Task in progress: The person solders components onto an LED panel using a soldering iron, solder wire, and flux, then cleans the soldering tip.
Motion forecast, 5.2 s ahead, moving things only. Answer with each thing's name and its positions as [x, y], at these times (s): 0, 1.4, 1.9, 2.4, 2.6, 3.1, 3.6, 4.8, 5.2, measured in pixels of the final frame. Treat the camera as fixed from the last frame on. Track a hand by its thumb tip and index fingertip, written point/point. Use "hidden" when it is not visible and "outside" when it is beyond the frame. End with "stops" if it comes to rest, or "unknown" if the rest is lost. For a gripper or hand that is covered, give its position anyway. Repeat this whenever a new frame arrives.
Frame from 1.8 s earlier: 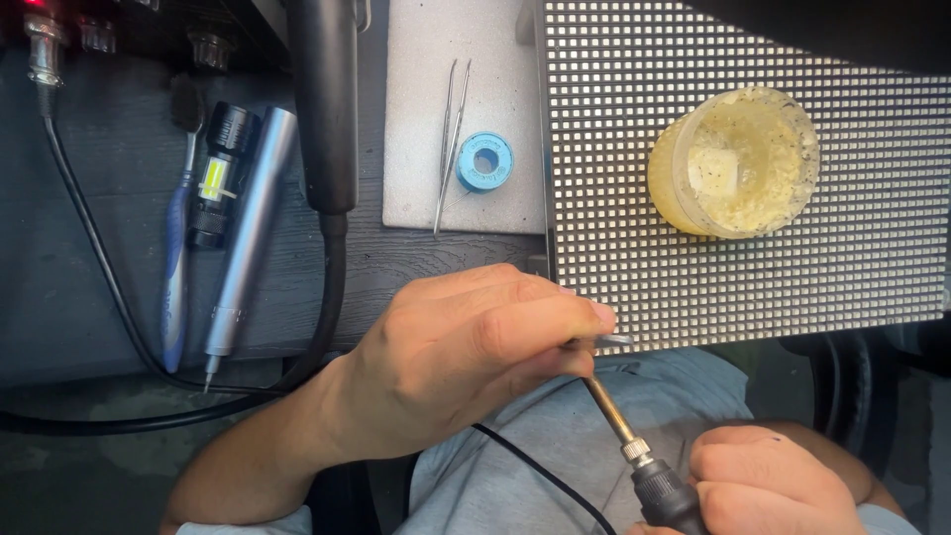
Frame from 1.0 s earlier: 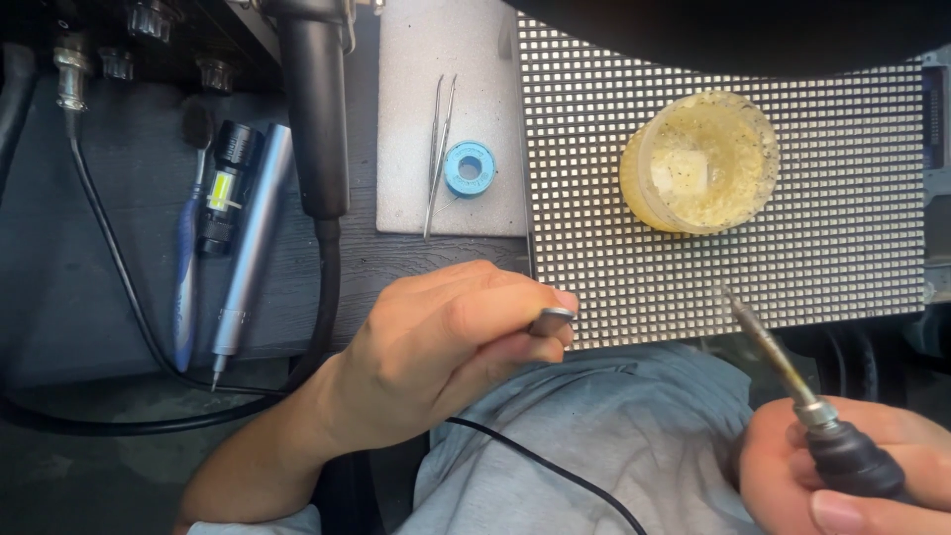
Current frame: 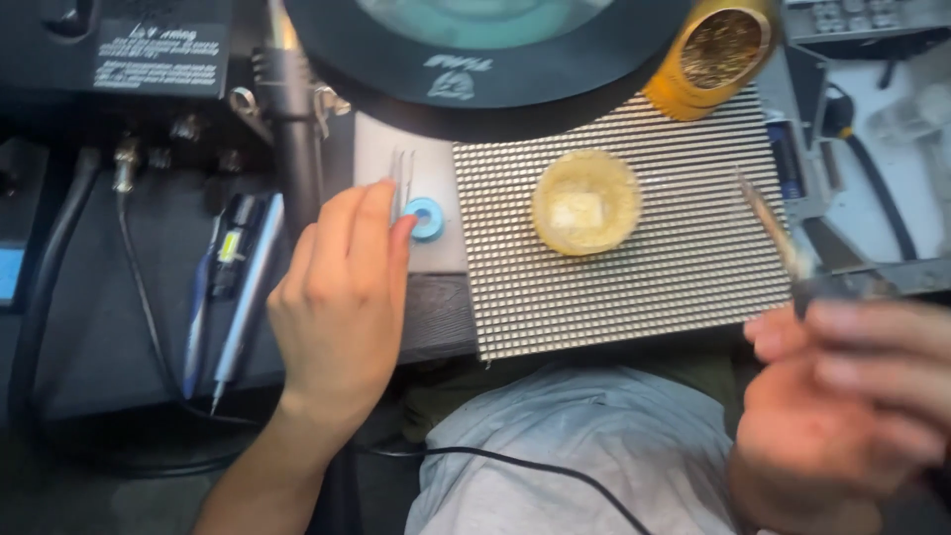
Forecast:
black soldering iron: [822, 302] [415, 351] outside outside outside stops
dark fine-tipped tweezers: [395, 186] [375, 216] stops
left hand: [404, 214]/[388, 187] [409, 492]/[422, 487] outside outside outside outside/[426, 529] [517, 489]/[463, 434] [481, 449]/[477, 454] [471, 413]/[464, 401]
right hand: [923, 430]/[837, 355] [495, 534]/[463, 440] unknown

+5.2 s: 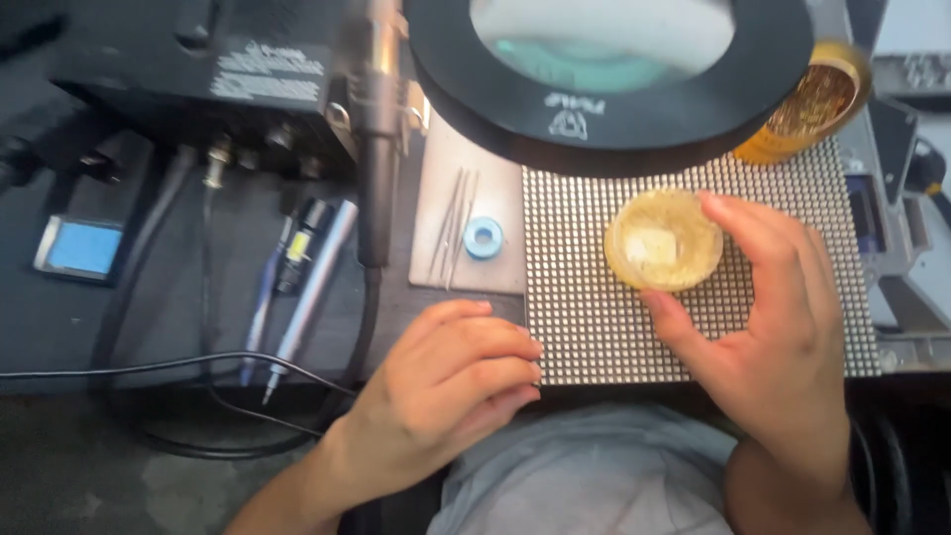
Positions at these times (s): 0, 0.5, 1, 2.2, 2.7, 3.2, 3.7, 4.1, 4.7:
black soldering iron: [12, 163] [12, 163] [12, 163] [12, 163] [8, 199] outside outside outside outside
left hand: [531, 388]/[527, 376] [536, 346]/[518, 350] [537, 343]/[532, 344] [339, 422]/[317, 389] outside outside outside outside [453, 299]/[441, 301]
right hand: [651, 283]/[709, 205] [641, 258]/[702, 183] [641, 253]/[705, 177] unknown

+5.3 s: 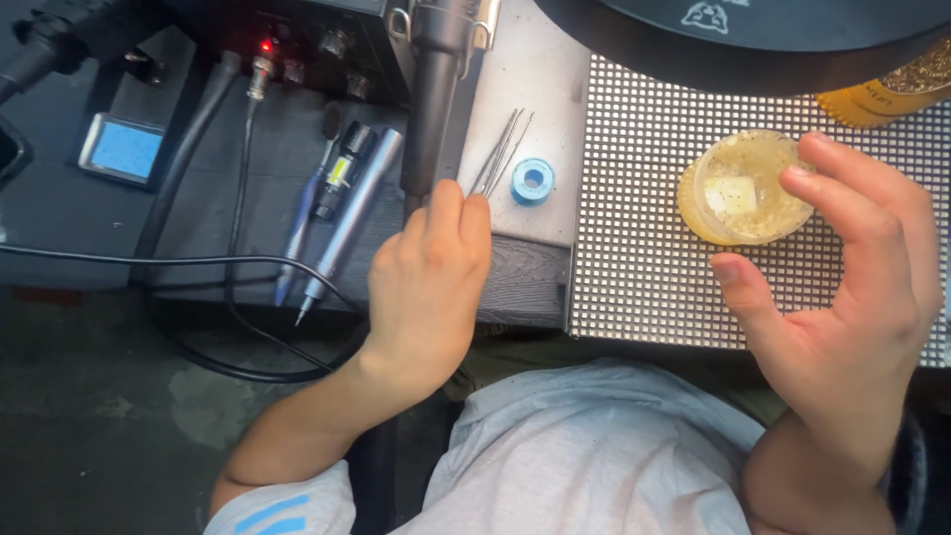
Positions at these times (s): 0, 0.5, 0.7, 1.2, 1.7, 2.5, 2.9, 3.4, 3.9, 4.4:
silver bent-tip tweezers: [504, 160] [452, 318] [570, 433] [481, 407] [455, 368] [454, 362] [456, 361] [443, 363] [445, 365] [474, 323]
left hand: [429, 231]/[466, 240] [379, 356]/[449, 297] [501, 435]/[492, 414] [425, 379]/[400, 348] [428, 381]/[387, 329] [429, 378]/[393, 331] [426, 371]/[400, 331] [421, 357]/[418, 321] [424, 359]/[425, 328] [469, 313]/[448, 299]
right hand: [728, 250]/[796, 177] [718, 346]/[784, 267] [611, 423]/[643, 363] [571, 366]/[596, 339] [588, 336]/[576, 348] [592, 380]/[604, 380] [580, 358]/[601, 352] [600, 350]/[593, 354] [604, 368]/[595, 369] [602, 433]/[631, 407]

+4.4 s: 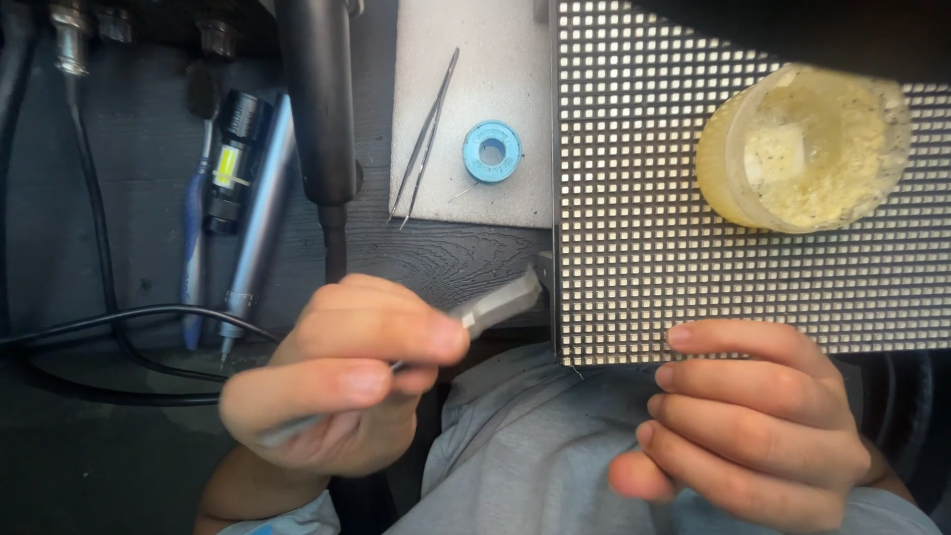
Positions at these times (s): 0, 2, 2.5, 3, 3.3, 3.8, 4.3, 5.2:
silver bent-tip tweezers: [438, 339] [450, 110] stops
black wire spool: hidden [179, 255] [348, 332] [563, 430] [722, 502] [672, 443] [665, 358] [664, 330]
left hand: [419, 369]/[379, 369] [17, 305]/outside [263, 230]/[261, 192] [324, 408]/[334, 403] [682, 532]/[765, 532] outside/[685, 494] [596, 423]/[594, 400] [629, 343]/[616, 341]

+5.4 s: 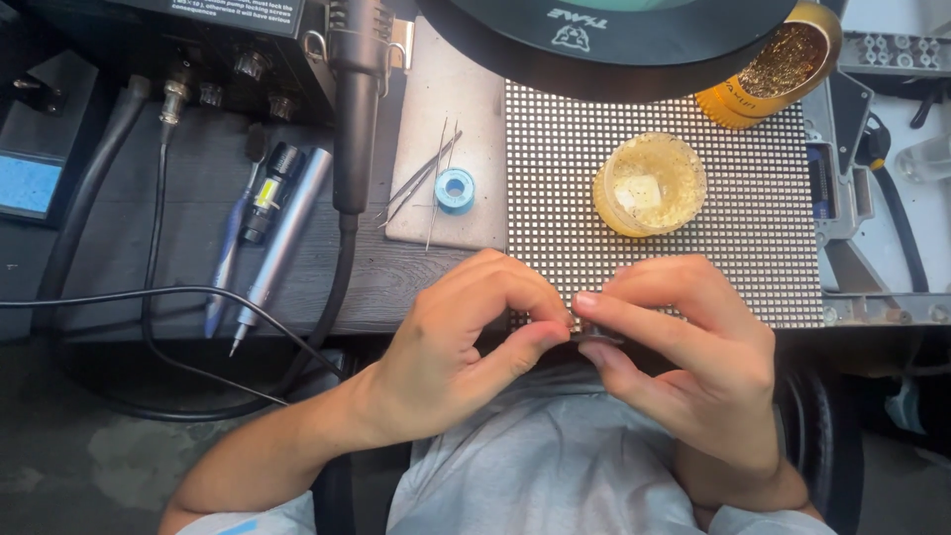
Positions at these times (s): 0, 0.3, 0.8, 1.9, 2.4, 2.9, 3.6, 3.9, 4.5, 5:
blue solder wire spool: [455, 189] [455, 189] [455, 189] [455, 189] [455, 189] [455, 189] [455, 189] [490, 232] [584, 349] [624, 370]
black wire spool: [591, 330] [588, 328] [581, 331] [563, 349] [563, 343] [559, 328] [555, 312] stops
left hand: [555, 328]/[557, 329] [563, 340]/[551, 336] [563, 343]/[550, 338] [555, 373]/[540, 368] [548, 364]/[559, 369] [554, 349]/[549, 348] [392, 223]/[397, 200] [428, 211]/[456, 175] [544, 436]/[551, 415] [539, 442]/[535, 396]
right hand: [587, 332]/[586, 298] [583, 336]/[607, 317] [587, 343]/[589, 344] [603, 397]/[622, 364] [582, 367]/[603, 340] [570, 359]/[591, 336] [723, 335]/[741, 302] [710, 364]/[717, 328] [562, 413]/[559, 401] [610, 448]/[623, 383]

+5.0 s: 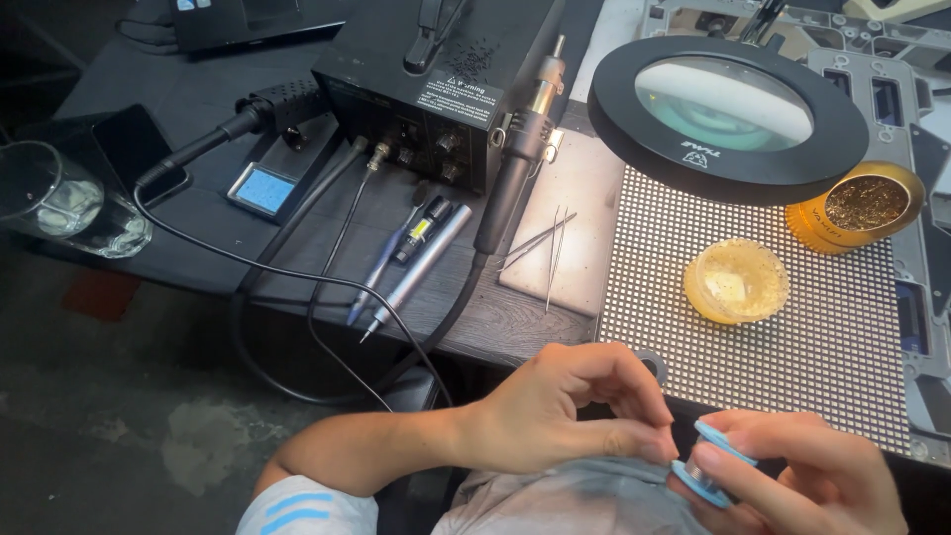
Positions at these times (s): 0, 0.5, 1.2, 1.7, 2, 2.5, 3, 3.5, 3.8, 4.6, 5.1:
black soldering iron: [233, 128] [233, 128] [233, 128] [115, 146] [147, 240] [203, 403] [491, 391] [520, 392] [521, 388] stops
blue solder wire spool: [710, 462] [696, 473] [826, 449] [850, 440] [818, 442] [782, 429] [760, 413] [752, 413] stops
left hand: [659, 452]/[659, 418] [644, 466]/[638, 424] [184, 167]/[201, 170] [15, 212]/[52, 154] unknown
right hand: [698, 516]/[720, 454] [668, 500]/[677, 475] [795, 455]/[809, 446] [809, 451]/[826, 442] [783, 457]/[795, 444] [758, 446]/[760, 433] [733, 430]/[727, 418] [729, 418]/[725, 421] [729, 412]/[725, 416] stops

